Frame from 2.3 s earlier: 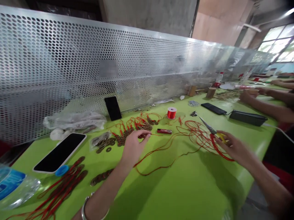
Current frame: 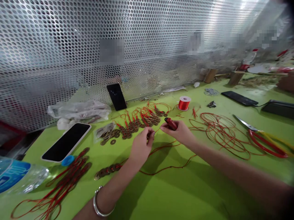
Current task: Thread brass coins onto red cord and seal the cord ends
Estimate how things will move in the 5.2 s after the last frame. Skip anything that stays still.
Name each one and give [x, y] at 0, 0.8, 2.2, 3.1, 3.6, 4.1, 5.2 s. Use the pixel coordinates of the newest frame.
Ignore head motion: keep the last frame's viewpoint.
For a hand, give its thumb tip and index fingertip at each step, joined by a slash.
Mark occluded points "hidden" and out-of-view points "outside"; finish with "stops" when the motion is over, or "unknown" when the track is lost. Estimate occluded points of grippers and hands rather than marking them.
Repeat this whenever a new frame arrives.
red lighter: [171, 123] [171, 122] [167, 129] stops
right hand: [160, 131]/[161, 130] [161, 127]/[164, 128] [163, 125]/[169, 134] stops

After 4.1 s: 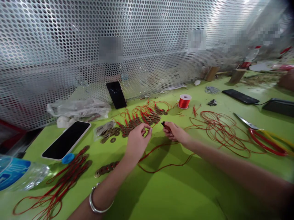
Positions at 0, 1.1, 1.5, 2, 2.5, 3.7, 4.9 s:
left hand: [151, 130]/[151, 131] [151, 130]/[151, 131] [151, 129]/[150, 131] [151, 130]/[150, 131] [148, 128]/[148, 130] [151, 136]/[151, 136] [153, 137]/[154, 134]
right hand: [163, 124]/[168, 132] [163, 124]/[168, 132] [163, 124]/[168, 132] [163, 124]/[169, 132] [162, 123]/[169, 132] [164, 130]/[166, 129] [165, 130]/[166, 129]

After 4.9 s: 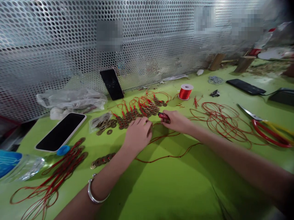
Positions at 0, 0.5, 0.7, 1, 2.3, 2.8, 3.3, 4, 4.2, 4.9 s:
red lighter: [164, 117] [164, 116] [164, 116] [164, 116] [166, 113] [166, 114] [168, 111] [169, 110] [168, 112] [170, 111]
red cord strung with brass coins: [154, 140] [156, 139] [155, 139] [156, 139] [159, 137] stops
left hand: [150, 129]/[151, 126] [153, 131]/[156, 125] [154, 130]/[157, 123] [154, 130]/[157, 124] [155, 124]/[156, 124] [156, 123]/[156, 123] [154, 124]/[157, 118] [154, 124]/[157, 119] [156, 125]/[158, 122] [156, 122]/[158, 119]
right hand: [163, 122]/[164, 121] [163, 121]/[163, 120] [164, 121]/[164, 120] [164, 121]/[164, 119] [164, 121]/[164, 118] [166, 122]/[165, 118] [167, 119]/[166, 116] stops

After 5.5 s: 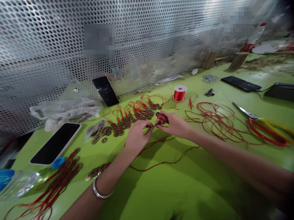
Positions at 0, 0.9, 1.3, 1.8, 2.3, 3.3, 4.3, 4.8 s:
red lighter: [162, 117] [168, 109] [180, 96] [192, 98] [190, 94] [166, 114] stops
left hand: [152, 128]/[153, 128] [148, 125]/[148, 125] [146, 124]/[147, 125] [146, 124]/[147, 125] [145, 123]/[146, 124] [141, 116]/[139, 121] [145, 119]/[143, 122] [145, 119]/[144, 122]
right hand: [159, 125]/[160, 122] [163, 118]/[165, 114] [177, 105]/[178, 102] [192, 103]/[192, 101] [187, 99]/[188, 97] [162, 108]/[168, 117] [162, 110]/[166, 119] [162, 110]/[166, 119]

